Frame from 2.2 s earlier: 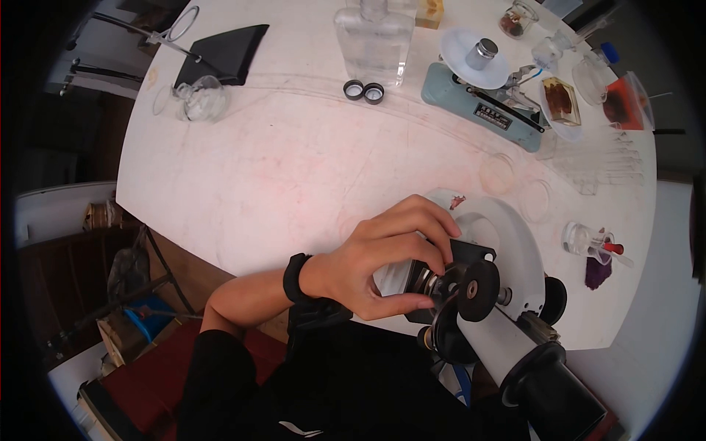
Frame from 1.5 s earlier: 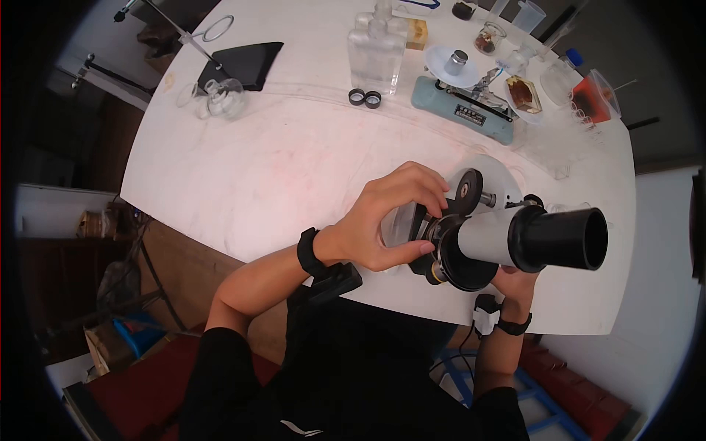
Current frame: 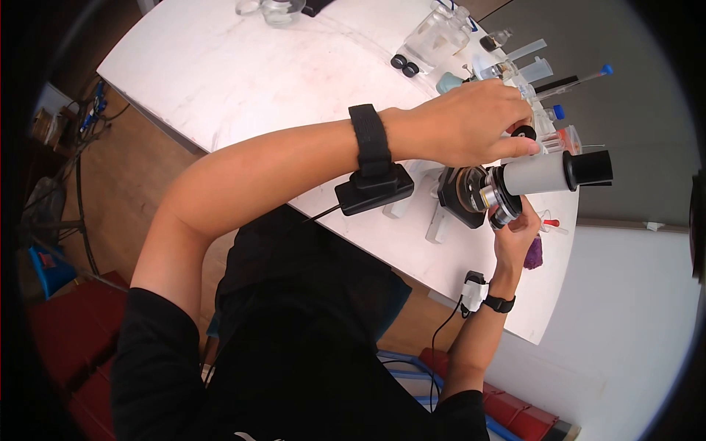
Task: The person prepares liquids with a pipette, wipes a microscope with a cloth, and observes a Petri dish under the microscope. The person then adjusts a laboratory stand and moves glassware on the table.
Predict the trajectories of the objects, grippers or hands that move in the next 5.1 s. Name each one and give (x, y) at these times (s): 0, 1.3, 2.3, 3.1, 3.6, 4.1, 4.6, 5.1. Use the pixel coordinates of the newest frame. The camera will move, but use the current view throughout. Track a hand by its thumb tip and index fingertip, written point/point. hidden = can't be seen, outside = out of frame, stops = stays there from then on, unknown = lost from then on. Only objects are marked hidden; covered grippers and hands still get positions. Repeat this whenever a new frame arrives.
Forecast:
Petri dish with yellowish contents: (470, 190) (470, 190) (480, 189) (473, 200) (479, 225) (513, 232) (503, 174) (489, 122)
clear Petri dish lid: (472, 189) (472, 189) (482, 188) (474, 199) (480, 224) (514, 232) (504, 173) (490, 122)
left hand: (531, 155)/(513, 129) (538, 137)/(497, 137) (543, 129)/(502, 131) (538, 136)/(503, 139) (537, 134)/(507, 137) (514, 109)/(491, 127) (461, 107)/(466, 91) (458, 120)/(467, 87)
right hand: (488, 209)/(499, 190) (485, 211)/(498, 187) (473, 210)/(508, 172) (468, 223)/(519, 176) (473, 242)/(535, 190) (508, 244)/(555, 213) (516, 167)/(541, 152) (490, 137)/(514, 114)

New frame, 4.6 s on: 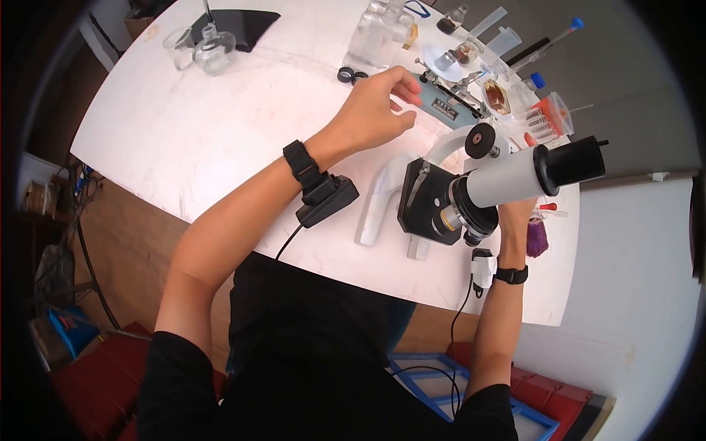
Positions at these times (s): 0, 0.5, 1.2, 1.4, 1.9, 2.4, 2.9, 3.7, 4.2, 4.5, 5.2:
Petri dish with yellowish contents: (477, 173) (453, 118) (425, 115) (421, 116) (418, 119) (414, 114) (410, 115) (408, 120) (405, 122) stops
clear Petri dish lid: (478, 172) (454, 117) (426, 114) (423, 115) (420, 118) (418, 114) (414, 115) (416, 122) (416, 125) stops
left hand: (412, 113)/(415, 93) (415, 126)/(417, 86) (411, 125)/(401, 70) (408, 125)/(398, 72) (403, 126)/(396, 74) (402, 128)/(394, 70) (399, 128)/(392, 71) (393, 131)/(394, 77) (394, 132)/(396, 81) stops
right hand: (491, 162)/(518, 138) (455, 136)/(479, 102) (420, 135)/(448, 100) (417, 134)/(446, 100) (414, 137)/(441, 102) (411, 132)/(439, 100) (407, 133)/(435, 99) (406, 138)/(428, 102) (405, 141)/(426, 105) stops

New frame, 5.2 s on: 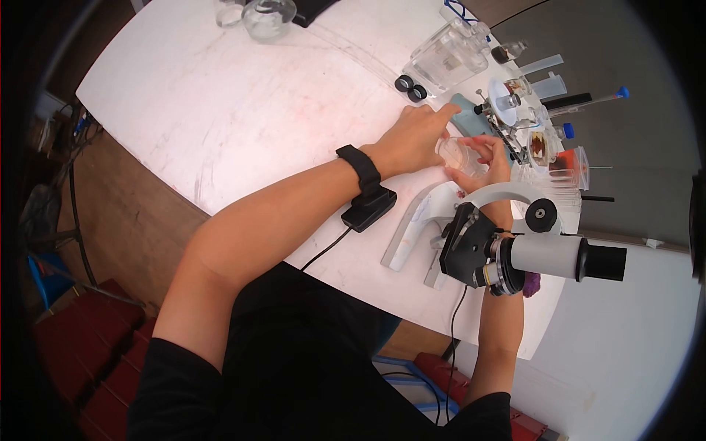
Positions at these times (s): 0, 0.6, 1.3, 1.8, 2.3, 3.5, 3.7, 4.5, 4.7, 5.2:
white and black microscope: (500, 249) (500, 249) (500, 249) (500, 249) (500, 249) (512, 248) (514, 250) (511, 204) (485, 149) (427, 35)
Petri dish with yellowish contents: (451, 153) (450, 154) (450, 155) (451, 155) (454, 159) (539, 249) stops
clear Petri dish lid: (464, 158) (465, 159) (464, 160) (465, 161) (488, 186) hidden hidden hidden (482, 187) (482, 187)
left hand: (440, 160)/(458, 111) (439, 162)/(458, 112) (439, 162)/(457, 113) (438, 162)/(458, 112) (438, 158)/(463, 116) (535, 278)/(551, 194) (536, 278)/(552, 192) (537, 220)/(549, 90) (508, 147)/(497, 8) (436, 4)/outside
right hand: (447, 171)/(476, 142) (447, 173)/(476, 141) (446, 175)/(474, 144) (447, 177)/(473, 142) (503, 206)/(527, 174) (543, 285)/(561, 224) (543, 285)/(562, 223) (554, 238)/(578, 155) (540, 183)/(566, 95) (474, 38)/outside

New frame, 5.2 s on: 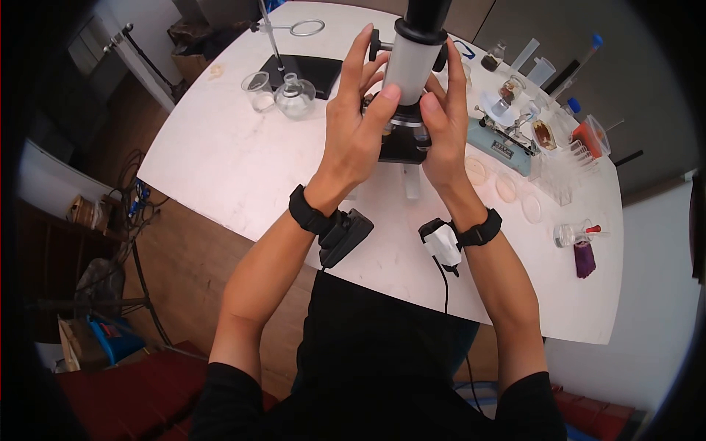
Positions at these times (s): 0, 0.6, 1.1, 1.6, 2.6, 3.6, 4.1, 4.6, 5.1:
white and black microscope: (403, 105) (389, 66) (392, 57) (386, 51) stops
lab stand with black base, ring and clamp: (295, 76) (295, 76) (295, 76) (295, 76) (295, 76) (295, 76) (295, 76) (295, 76) (313, 68)
left hand: (397, 90)/(366, 30) (378, 50)/(354, 8) (380, 40)/(364, 4) (375, 32)/outside (381, 28)/(378, 1) (375, 27)/(370, 15) (300, 9)/outside (273, 11)/(239, 4) (277, 4)/(267, 8)
right hand: (426, 99)/(446, 43) (399, 56)/(423, 16) (398, 43)/(426, 12) (391, 34)/(418, 8) (398, 32)/(427, 11) (381, 62)/(427, 40) (530, 167)/(527, 155) (550, 186)/(549, 203) (541, 185)/(541, 204)

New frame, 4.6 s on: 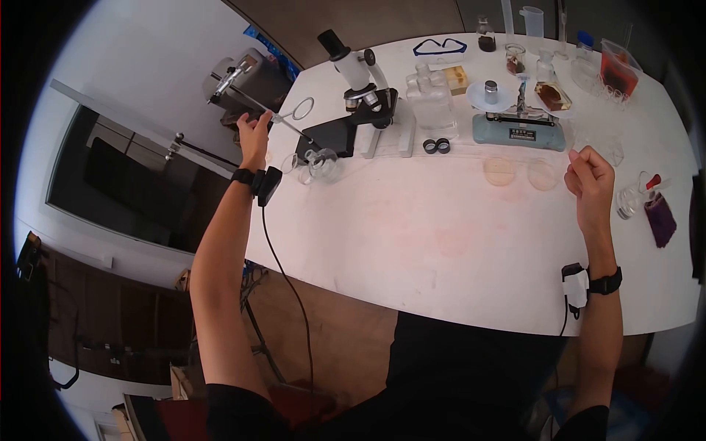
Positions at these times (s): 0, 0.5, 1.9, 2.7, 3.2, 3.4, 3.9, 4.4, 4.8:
lab stand with black base, ring and clamp: (322, 140) (326, 138) (316, 135) (243, 132) (328, 183) (386, 211) (451, 240) (458, 245) (456, 248)
left hand: (268, 111)/(246, 114) (274, 100)/(272, 104) (269, 103)/(272, 111) (182, 111)/(188, 119) (243, 127)/(248, 138) (311, 139)/(312, 154) (422, 159)/(422, 193) (437, 162)/(435, 202) (443, 168)/(438, 198)
right hand: (573, 152)/(581, 173) (566, 155)/(575, 178) (563, 163)/(569, 183) (562, 163)/(571, 185) (556, 169)/(565, 188) (558, 173)/(565, 189) (545, 189)/(552, 198) (527, 203)/(536, 211) (511, 226)/(508, 218)

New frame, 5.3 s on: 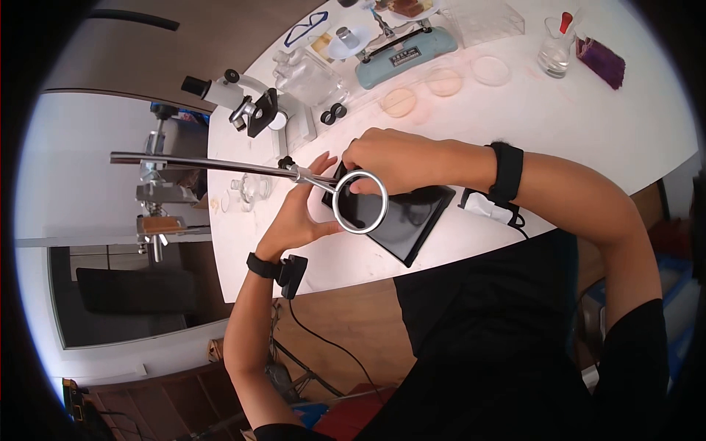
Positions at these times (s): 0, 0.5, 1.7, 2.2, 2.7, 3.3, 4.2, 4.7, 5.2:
lab stand with black base, ring and clamp: (386, 209) (389, 214) (407, 207) (408, 199) (406, 195) (411, 199) (405, 194) (408, 191) (413, 205)
left hand: (346, 229)/(321, 151) (349, 239)/(364, 179) (393, 238)/(384, 195) (395, 241)/(367, 163) (399, 239)/(379, 158) (402, 245)/(384, 171) (403, 242)/(384, 166) (403, 244)/(383, 162) (403, 238)/(380, 158)
right hand: (360, 189)/(360, 174) (342, 190)/(345, 187) (360, 201)/(360, 194) (410, 226)/(371, 182) (443, 233)/(408, 181) (449, 228)/(410, 180) (447, 230)/(407, 182) (435, 114)/(422, 89) (445, 81)/(442, 70)

